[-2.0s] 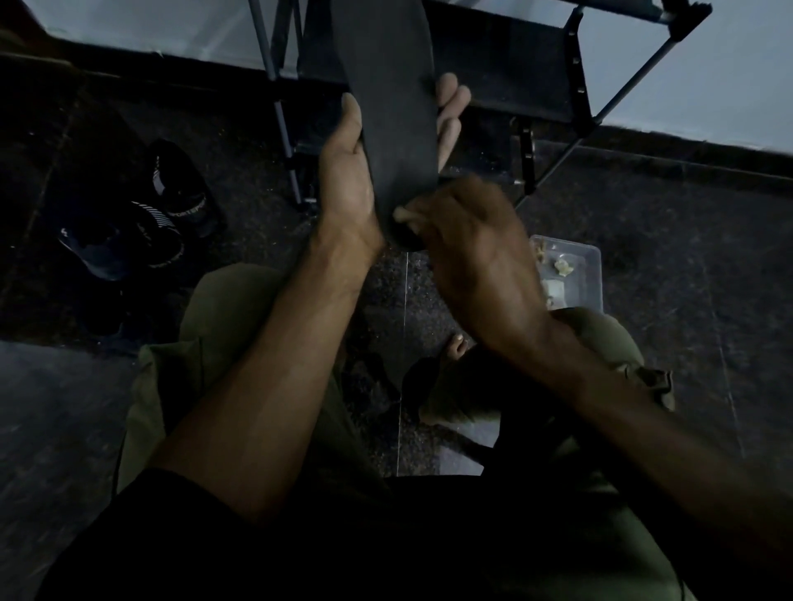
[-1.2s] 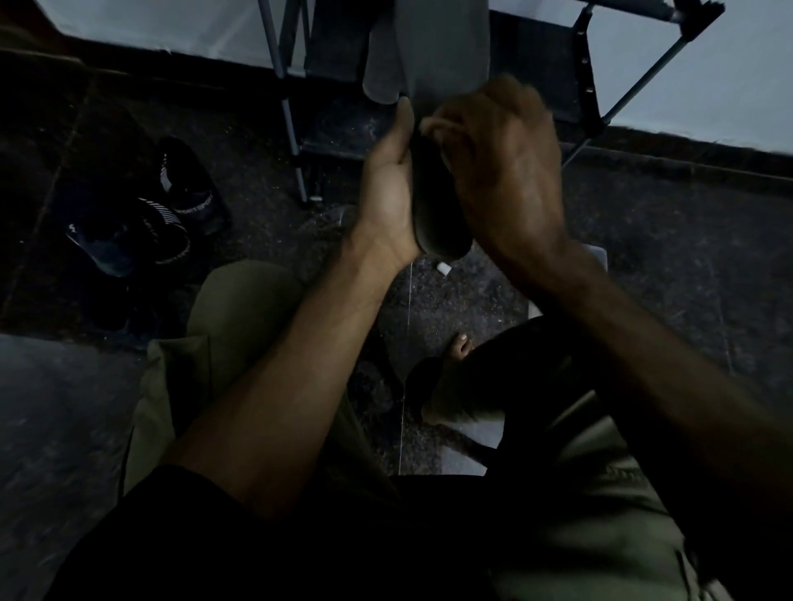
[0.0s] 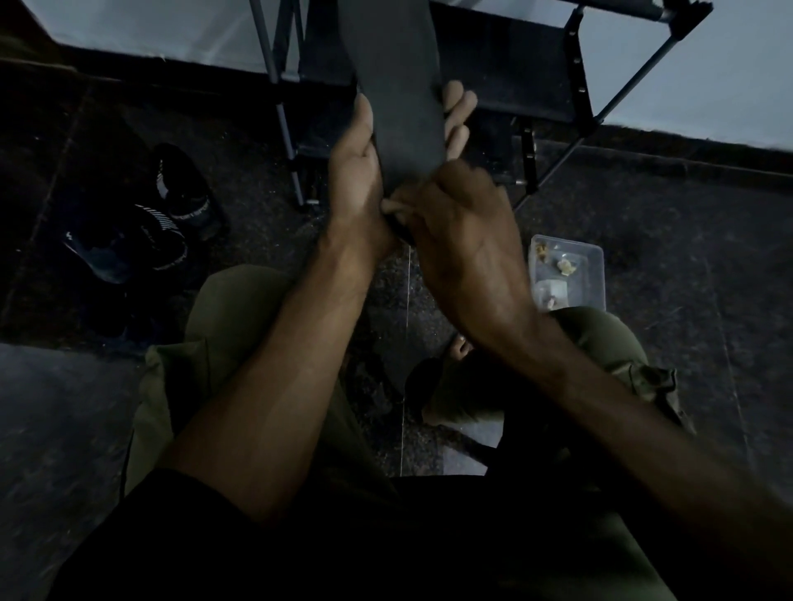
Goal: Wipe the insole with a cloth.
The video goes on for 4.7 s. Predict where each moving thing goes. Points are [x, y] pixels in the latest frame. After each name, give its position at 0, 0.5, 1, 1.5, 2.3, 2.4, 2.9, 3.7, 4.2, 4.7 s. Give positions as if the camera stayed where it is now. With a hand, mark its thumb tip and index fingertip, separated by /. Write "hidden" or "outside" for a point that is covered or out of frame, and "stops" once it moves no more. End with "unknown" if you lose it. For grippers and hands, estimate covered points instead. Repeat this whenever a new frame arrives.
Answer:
dark gray insole: [401, 87] [375, 104] [397, 109] [441, 100] [460, 157] [438, 203] [433, 207] [444, 225] [448, 234] [454, 236]
small beige cloth: [393, 207] [396, 239] [417, 215] [435, 202] [497, 170] [477, 192] [458, 169] [466, 129] [467, 109] [486, 91]
left hand: [377, 103]/[450, 105] [347, 100]/[435, 83] [359, 108]/[446, 102] [411, 134]/[489, 154] [414, 113]/[475, 143] [392, 96]/[461, 127] [394, 114]/[467, 127] [419, 126]/[482, 131] [428, 130]/[489, 134] [432, 134]/[497, 142]
right hand: [405, 203]/[402, 199] [407, 244]/[408, 233] [423, 213]/[425, 209] [449, 206]/[436, 200] [496, 147]/[490, 167] [474, 175]/[468, 190] [460, 165]/[468, 163] [477, 133]/[472, 127] [480, 114]/[468, 107] [490, 86]/[485, 87]

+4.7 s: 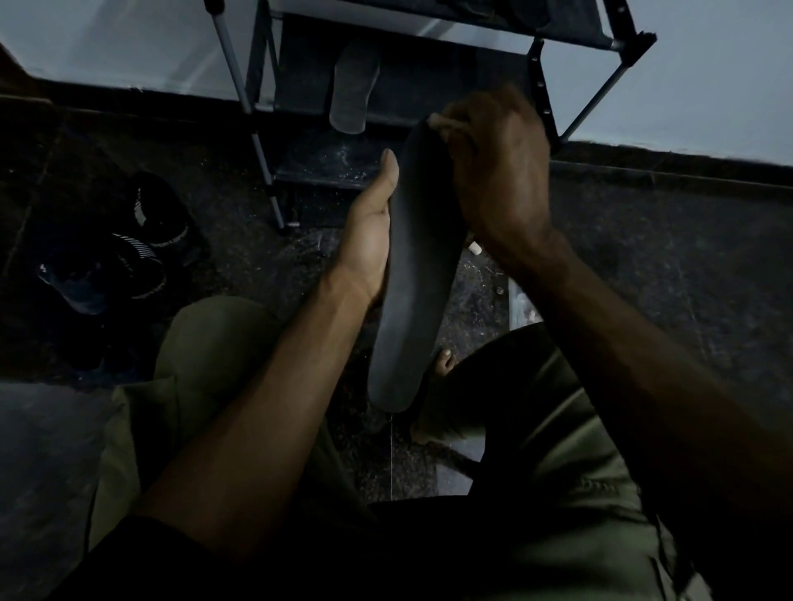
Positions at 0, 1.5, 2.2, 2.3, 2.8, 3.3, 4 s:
dark gray insole: [423, 260] [416, 260] [392, 259] [394, 256] [401, 247] [399, 247] [411, 248]
small beige cloth: [445, 124] [435, 150] [382, 184] [384, 177] [402, 200] [414, 204] [430, 97]
left hand: [396, 165]/[457, 171] [381, 156]/[450, 168] [366, 148]/[437, 159] [366, 147]/[438, 153] [358, 143]/[439, 149] [356, 142]/[431, 150] [380, 146]/[441, 149]
right hand: [447, 119]/[444, 120] [437, 148]/[438, 143] [393, 184]/[383, 177] [393, 173]/[388, 168] [412, 202]/[406, 191] [427, 202]/[420, 193] [437, 89]/[439, 100]

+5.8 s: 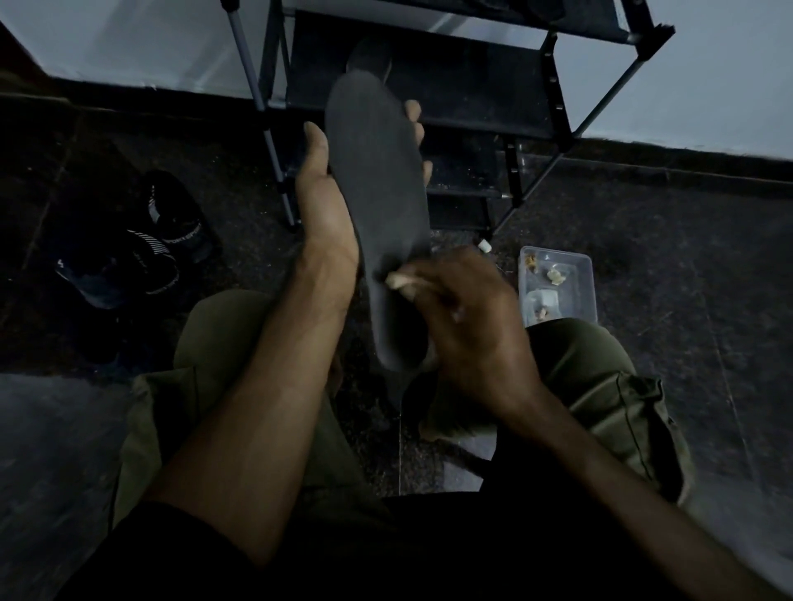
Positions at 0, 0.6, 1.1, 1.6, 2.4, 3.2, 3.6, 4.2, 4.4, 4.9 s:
dark gray insole: hidden hidden [384, 148] [387, 113] outside outside outside outside stops
small beige cloth: [401, 283] [459, 305] hidden hidden hidden hidden hidden hidden hidden hidden
right hand: [408, 282]/[399, 269] [458, 263]/[439, 277] [437, 238]/[430, 247] [428, 234]/[416, 240] outside [425, 6]/[423, 16] outside/[421, 7] [391, 119]/[389, 140] [372, 117]/[376, 141] [370, 116]/[370, 131]

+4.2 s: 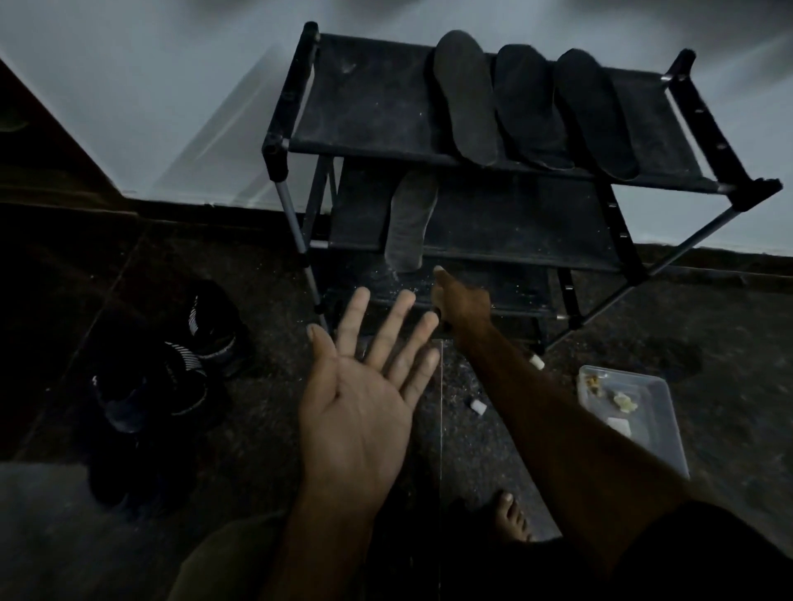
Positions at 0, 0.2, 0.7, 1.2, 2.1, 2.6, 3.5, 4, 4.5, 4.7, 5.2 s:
wrinkled gray insole: [410, 222] [410, 222] [410, 222] [412, 227] [462, 400] [405, 485] [430, 573] [437, 570] [439, 596] [453, 595] [455, 594]
small beige cloth: hidden hidden hidden hidden hidden hidden [415, 377] [417, 367] [420, 366] [440, 351] [439, 362]
left hand: [324, 319]/[375, 283] [302, 307]/[361, 280] [358, 242]/[367, 252] [391, 266]/[392, 258] [360, 337]/[462, 337] [330, 366]/[434, 340] [394, 382]/[468, 392] [402, 380]/[480, 390] [417, 392]/[491, 409] [425, 388]/[503, 404] [415, 382]/[504, 397]
right hand: [439, 269]/[436, 292] [417, 265]/[421, 290] [414, 257]/[414, 272] [419, 264]/[420, 273] [486, 454]/[481, 478] [523, 572]/[509, 596] [430, 382]/[414, 360] [431, 371]/[414, 350] [435, 375]/[419, 351] [458, 353]/[436, 336] [455, 360]/[435, 347]

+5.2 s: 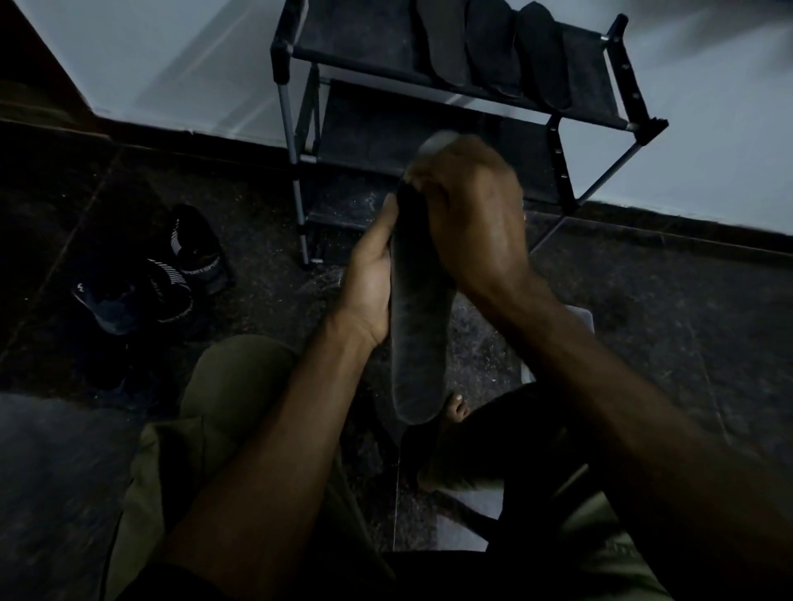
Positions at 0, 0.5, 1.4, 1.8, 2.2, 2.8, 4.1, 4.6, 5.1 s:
small beige cloth: [415, 181] [416, 177] [406, 200] [434, 150] [449, 136] [430, 182] [433, 136] [427, 178] [421, 194]
right hand: [425, 171]/[412, 177] [434, 164]/[417, 173] [414, 204]/[407, 195] [441, 152]/[429, 152] [453, 120]/[446, 144] [432, 179]/[428, 184] [436, 124]/[434, 137] [434, 176]/[432, 178] [430, 195]/[427, 197]

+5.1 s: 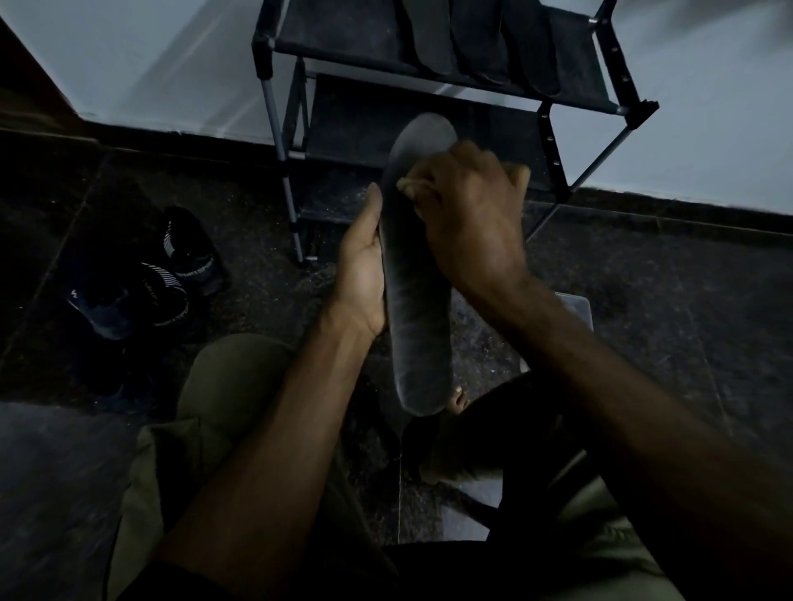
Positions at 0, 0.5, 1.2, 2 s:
wrinkled gray insole: [414, 265] [404, 268] [394, 266] [406, 249]
small beige cloth: [408, 186] [391, 195] [382, 222] [466, 172]
left hand: [379, 194]/[434, 194] [374, 194]/[437, 196] [357, 182]/[424, 193] [367, 178]/[433, 182]
right hand: [416, 187]/[414, 188] [397, 189]/[395, 195] [390, 220]/[385, 225] [472, 136]/[475, 130]

